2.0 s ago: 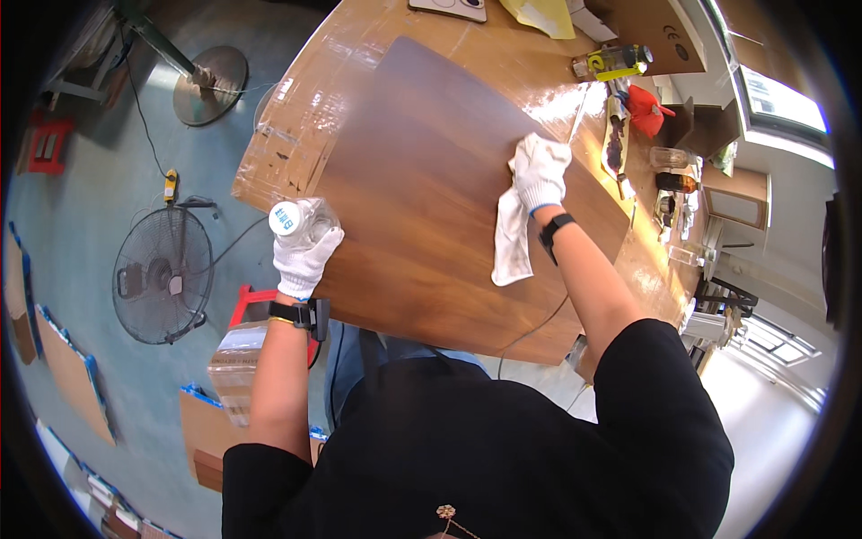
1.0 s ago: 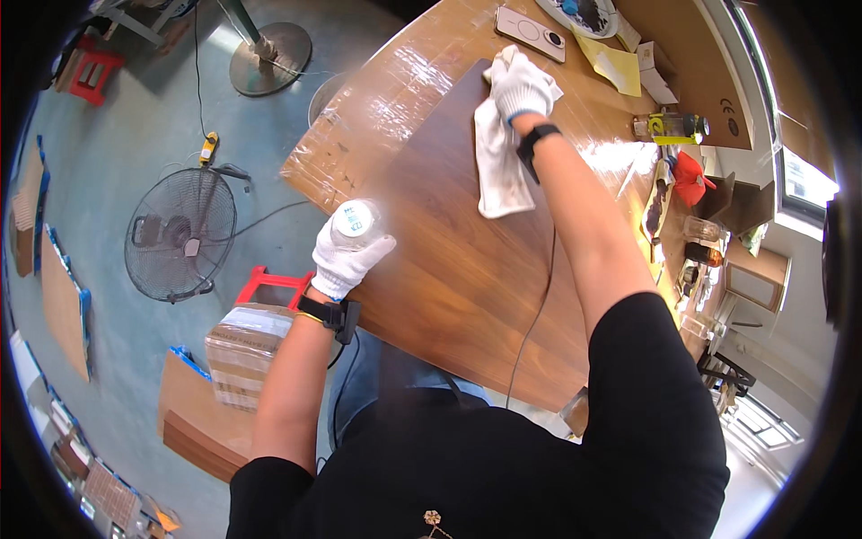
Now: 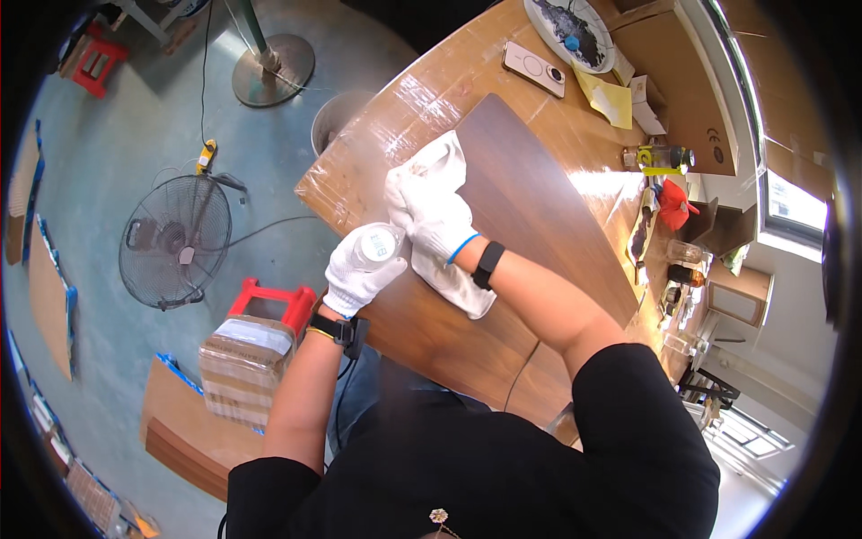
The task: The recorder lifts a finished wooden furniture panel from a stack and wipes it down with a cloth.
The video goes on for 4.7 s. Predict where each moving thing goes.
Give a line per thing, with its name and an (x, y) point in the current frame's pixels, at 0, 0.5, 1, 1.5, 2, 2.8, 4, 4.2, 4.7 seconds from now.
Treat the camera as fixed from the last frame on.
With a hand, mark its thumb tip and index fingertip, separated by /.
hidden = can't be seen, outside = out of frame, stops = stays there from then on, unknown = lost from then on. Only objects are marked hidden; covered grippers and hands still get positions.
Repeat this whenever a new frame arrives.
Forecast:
white wiping cloth: (428, 216) (462, 193) (504, 220) (509, 246) (454, 267) (487, 237) (471, 260) (468, 257) (527, 221)
clear plastic bottle with white cap: (376, 248) (377, 232) (370, 223) (374, 223) (374, 217) (379, 214) (407, 235) (409, 232) (383, 228)
left hand: (403, 269)/(386, 231) (403, 255)/(386, 219) (400, 249)/(383, 212) (399, 249)/(382, 213) (396, 243)/(381, 211) (404, 244)/(386, 213) (432, 255)/(419, 227) (431, 245)/(415, 227) (389, 234)/(384, 210)
right hand: (403, 192)/(403, 189) (499, 133)/(492, 140) (526, 186)/(510, 186) (534, 248)/(533, 238) (475, 287)/(471, 266) (490, 238)/(493, 234) (490, 234)/(471, 235) (488, 233)/(468, 234) (544, 208)/(536, 198)

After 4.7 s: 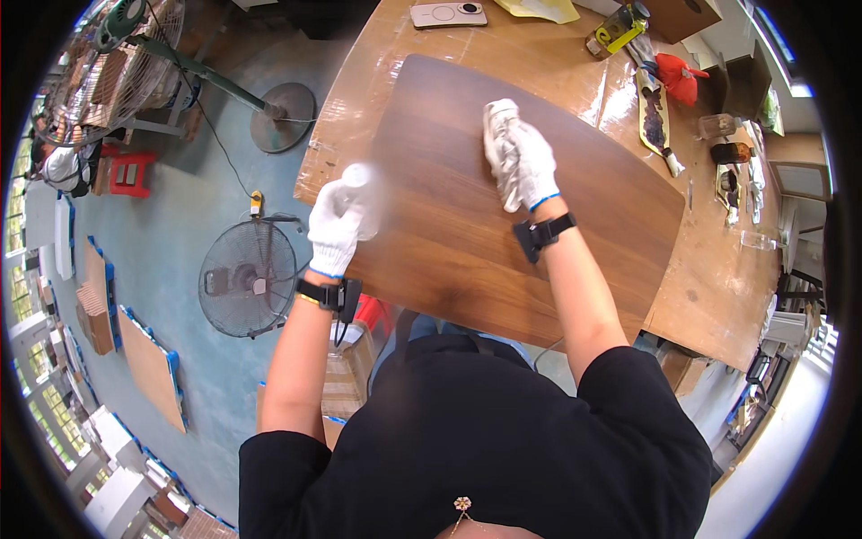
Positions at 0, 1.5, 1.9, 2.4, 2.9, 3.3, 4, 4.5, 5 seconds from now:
white wiping cloth: (502, 148) (527, 106) (474, 74) (459, 88) (423, 99) (415, 65) (387, 158) (383, 149) (447, 121)
clear plastic bottle with white cap: (357, 199) (367, 214) (374, 217) (374, 225) (369, 225) (383, 218) (367, 222) (347, 220) (320, 288)
left hand: (364, 202)/(353, 185) (389, 222)/(366, 201) (394, 220)/(370, 198) (391, 227)/(367, 203) (390, 225)/(365, 203) (396, 222)/(372, 198) (389, 228)/(366, 205) (377, 225)/(350, 201) (348, 286)/(324, 269)
right hand: (511, 130)/(503, 124) (513, 100)/(515, 92) (468, 79)/(466, 69) (453, 96)/(454, 83) (422, 100)/(419, 98) (406, 72)/(409, 63) (373, 157)/(367, 155) (372, 150)/(369, 150) (445, 118)/(438, 117)

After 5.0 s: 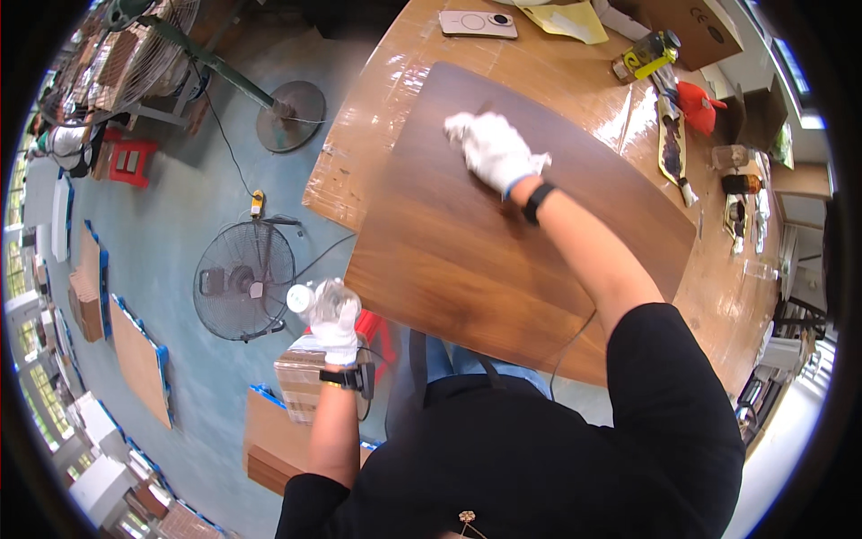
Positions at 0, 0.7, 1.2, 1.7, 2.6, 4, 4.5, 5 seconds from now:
white wiping cloth: (471, 135) (505, 80) (450, 85) (361, 271) (362, 227) (616, 369) (578, 354) (623, 369)
clear plastic bottle with white cap: (325, 302) (346, 320) (352, 324) (350, 323) (348, 307) (318, 286) stops
left hand: (355, 302)/(329, 282) (371, 321)/(351, 302) (381, 323)/(347, 296) (378, 318)/(364, 297) (382, 318)/(357, 283) (338, 297)/(338, 280) (330, 287)/(325, 272) (339, 287)/(332, 270)
right hand: (470, 131)/(462, 130) (486, 84)/(482, 85) (437, 88)/(442, 89) (355, 278)/(357, 267) (356, 222)/(360, 213) (611, 368)/(616, 361) (575, 357)/(583, 347) (607, 371)/(631, 362)

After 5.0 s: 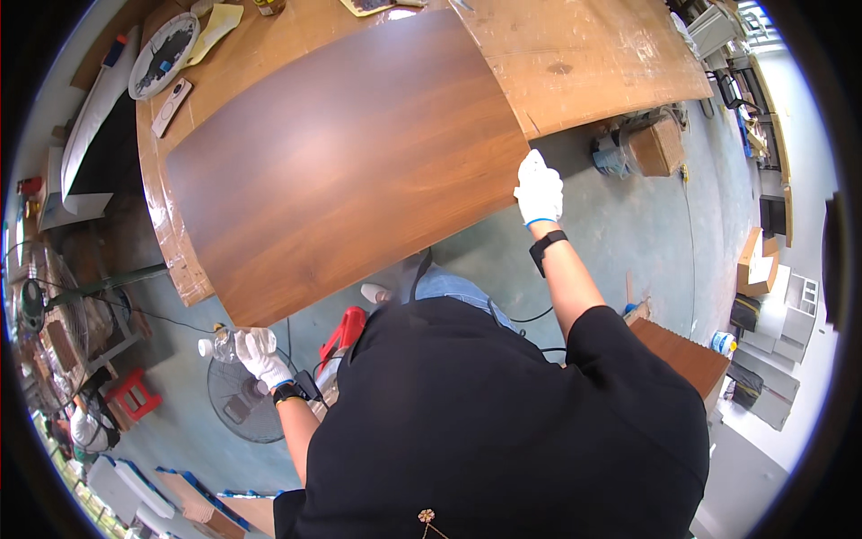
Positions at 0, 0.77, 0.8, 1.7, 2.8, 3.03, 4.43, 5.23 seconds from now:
white wiping cloth: (531, 172) (543, 206) (547, 206) (254, 267) (274, 189) (262, 205) (314, 242) (279, 184)
clear plastic bottle with white cap: (236, 346) (238, 348) (238, 348) (249, 347) (264, 338) (270, 341) (265, 302) (280, 303)
left hand: (248, 338)/(237, 332) (247, 343)/(239, 339) (245, 342)/(238, 339) (259, 337)/(249, 335) (277, 332)/(265, 329) (283, 332)/(269, 330) (280, 309)/(259, 298) (295, 306)/(278, 300)
right hand: (519, 189)/(530, 160) (531, 189)/(540, 176) (539, 194)/(549, 186) (233, 292)/(233, 296) (272, 193)/(277, 196) (256, 206)/(260, 206) (291, 225)/(274, 235) (270, 182)/(278, 180)

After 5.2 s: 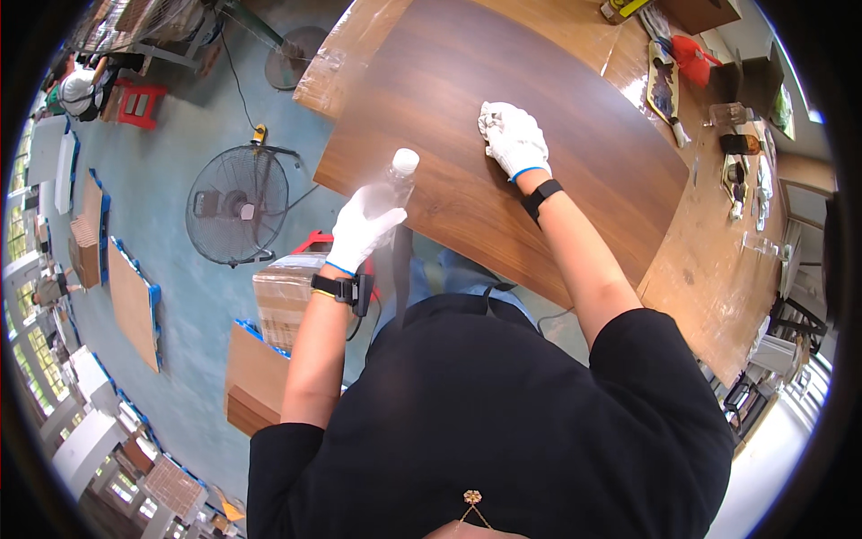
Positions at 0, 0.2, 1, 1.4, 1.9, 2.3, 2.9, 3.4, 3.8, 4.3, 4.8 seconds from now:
white wiping cloth: (493, 124) (461, 111) (511, 109) (517, 105) (502, 85) (415, 158) (452, 46) (450, 56) (436, 59) (463, 37) (481, 15)
clear plastic bottle with white cap: (389, 197) (382, 202) (351, 213) (345, 221) (348, 230) (362, 222) (361, 231) (362, 231) (360, 234) (361, 233) (367, 229)
left hand: (401, 215)/(387, 192) (395, 218)/(381, 195) (365, 225)/(354, 206) (356, 227)/(345, 212) (353, 225)/(350, 216) (357, 216)/(353, 205) (357, 225)/(352, 217) (360, 225)/(354, 216) (360, 226)/(354, 218) (362, 223)/(357, 216) (365, 224)/(361, 217)
right hand: (493, 117)/(493, 120) (464, 107)/(462, 103) (501, 102)/(504, 111) (505, 98)/(509, 103) (488, 83)/(491, 92) (388, 149)/(386, 153) (450, 46)/(449, 42) (448, 41)/(454, 41) (437, 50)/(438, 54) (464, 24)/(470, 26) (472, 9)/(479, 11)

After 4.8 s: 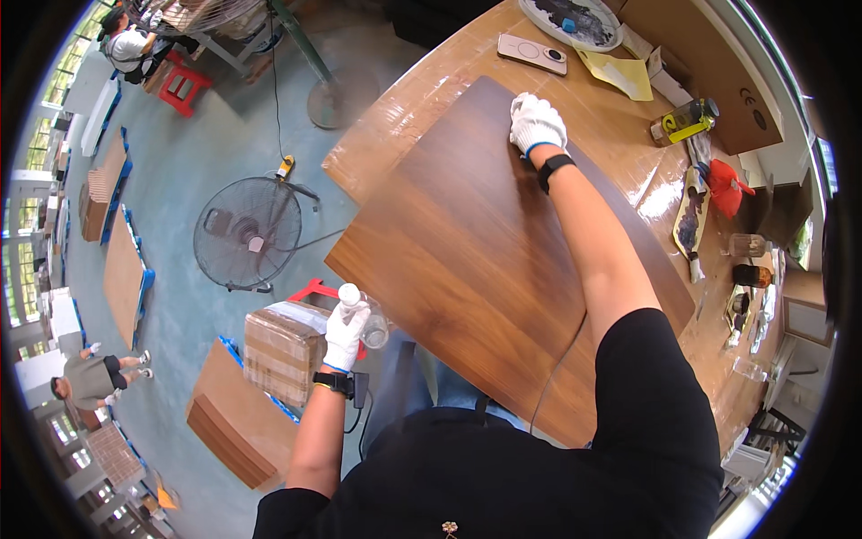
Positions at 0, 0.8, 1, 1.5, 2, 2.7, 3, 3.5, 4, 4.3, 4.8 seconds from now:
white wiping cloth: (523, 115) (465, 119) (373, 191) (551, 191) (562, 377) (487, 362) (606, 419) (651, 344) (672, 303) (680, 294) (678, 294)
clear plastic bottle with white cap: (364, 317) (364, 319) (363, 321) (348, 314) (331, 287) (327, 289) (348, 317) (613, 298) (653, 176) (661, 168) (665, 173)
left hand: (363, 312)/(360, 303) (368, 317)/(367, 305) (367, 318)/(366, 307) (354, 310)/(355, 298) (329, 282)/(334, 269) (325, 273)/(328, 268) (357, 298)/(364, 289) (615, 281)/(613, 271) (664, 175)/(651, 156) (665, 172)/(657, 155) (621, 195)/(606, 158)
right hand: (515, 107)/(521, 109) (459, 111)/(463, 111) (359, 189)/(363, 191) (555, 186)/(558, 176) (570, 355)/(578, 345) (476, 351)/(474, 341) (603, 413)/(618, 413) (652, 341)/(652, 339) (678, 286)/(676, 284) (685, 287)/(682, 288) (684, 285)/(684, 288)

